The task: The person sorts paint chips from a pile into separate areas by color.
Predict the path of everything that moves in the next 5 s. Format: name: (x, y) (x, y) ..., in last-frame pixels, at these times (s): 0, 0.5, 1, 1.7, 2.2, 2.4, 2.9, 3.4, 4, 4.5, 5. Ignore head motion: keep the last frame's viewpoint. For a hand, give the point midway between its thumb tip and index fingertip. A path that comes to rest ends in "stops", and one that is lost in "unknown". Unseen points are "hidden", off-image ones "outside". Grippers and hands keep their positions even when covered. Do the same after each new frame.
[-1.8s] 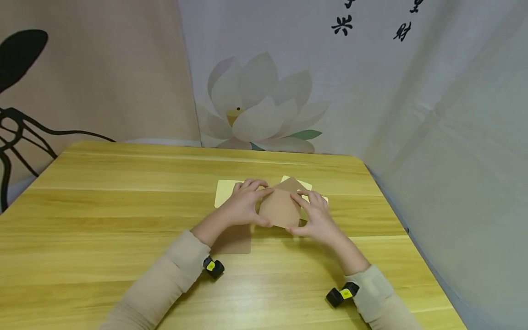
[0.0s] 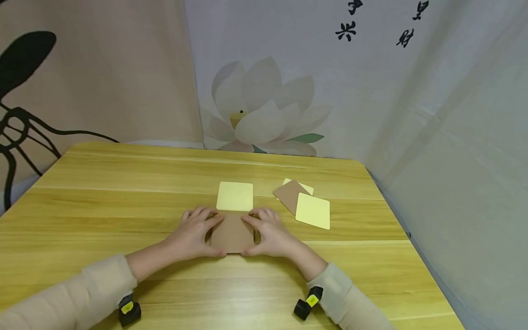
left hand: (221, 234) (220, 236) (222, 238) (251, 227) (276, 220) (283, 217) (295, 210) (299, 208) stops
right hand: (237, 233) (235, 235) (237, 235) (274, 224) (296, 215) (301, 214) (312, 212) stops

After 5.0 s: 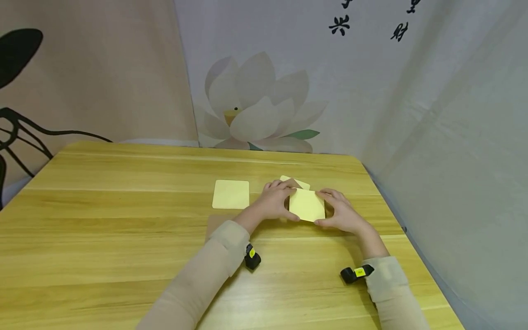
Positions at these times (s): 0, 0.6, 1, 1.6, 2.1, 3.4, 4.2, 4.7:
yellow square paint chip: (307, 205) (293, 203) (282, 201) (256, 199) (242, 194) (232, 194) stops
left hand: (294, 204) (279, 202) (267, 201) (242, 199) (229, 194) (219, 195) (226, 195) (238, 197)
right hand: (310, 207) (296, 204) (286, 202) (260, 199) (247, 194) (237, 194) (241, 197) (259, 198)

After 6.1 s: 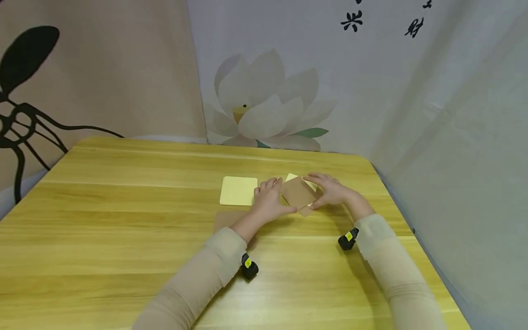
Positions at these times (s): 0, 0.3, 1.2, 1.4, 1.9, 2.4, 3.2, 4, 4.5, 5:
brown square paint chip: (298, 193) (299, 193) (299, 194) (298, 194) (299, 194) (298, 194) (290, 196) (272, 206) (258, 215) (246, 222)
left hand: (285, 193) (289, 193) (289, 196) (289, 196) (290, 196) (289, 194) (280, 196) (261, 205) (249, 214) (237, 222)
right hand: (302, 192) (299, 191) (295, 193) (294, 193) (295, 193) (294, 193) (287, 195) (272, 206) (262, 215) (253, 224)

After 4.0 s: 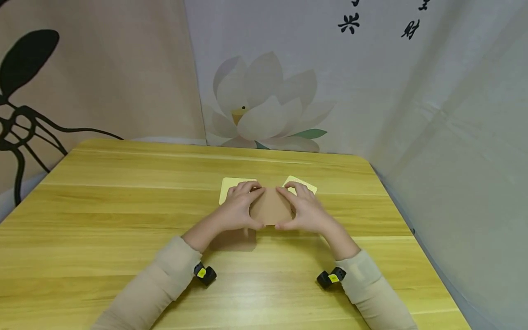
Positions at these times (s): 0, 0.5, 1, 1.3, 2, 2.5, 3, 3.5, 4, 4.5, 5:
brown square paint chip: (271, 206) (257, 216) (245, 223) (239, 228) (234, 230) stops
left hand: (260, 206) (249, 215) (236, 223) (230, 228) (224, 230) (225, 231) (227, 226) (239, 216) (252, 207) (267, 198) (278, 190)
right hand: (271, 206) (261, 216) (252, 225) (246, 229) (239, 231) (240, 232) (245, 229) (262, 221) (275, 211) (287, 203) (297, 197)

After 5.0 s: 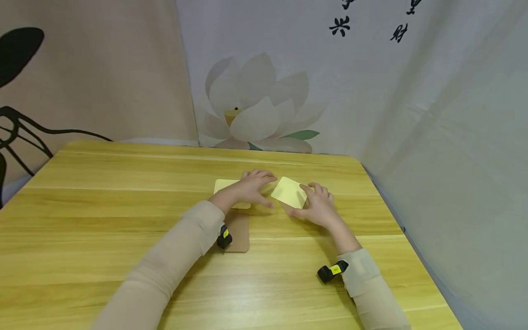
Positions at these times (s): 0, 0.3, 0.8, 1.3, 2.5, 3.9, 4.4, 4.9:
yellow square paint chip: (290, 192) (290, 192) (290, 192) (291, 193) (291, 194) (283, 191) (267, 190) (247, 192)
left hand: (271, 191) (275, 188) (279, 187) (281, 190) (282, 193) (276, 190) (260, 189) (240, 192)

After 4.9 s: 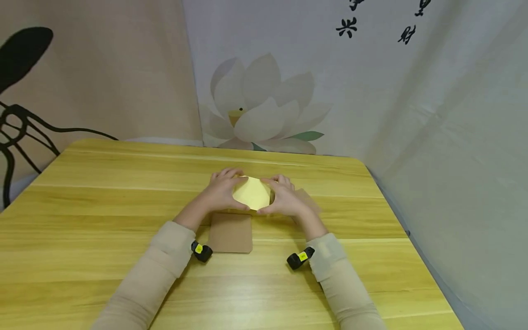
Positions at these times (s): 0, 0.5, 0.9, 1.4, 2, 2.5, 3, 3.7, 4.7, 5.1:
yellow square paint chip: (252, 193) (239, 194) stops
left hand: (244, 193) (231, 193) unknown
right hand: (254, 195) (240, 194) (237, 194) (236, 195) (236, 195) (247, 197) (266, 201) (289, 204) unknown

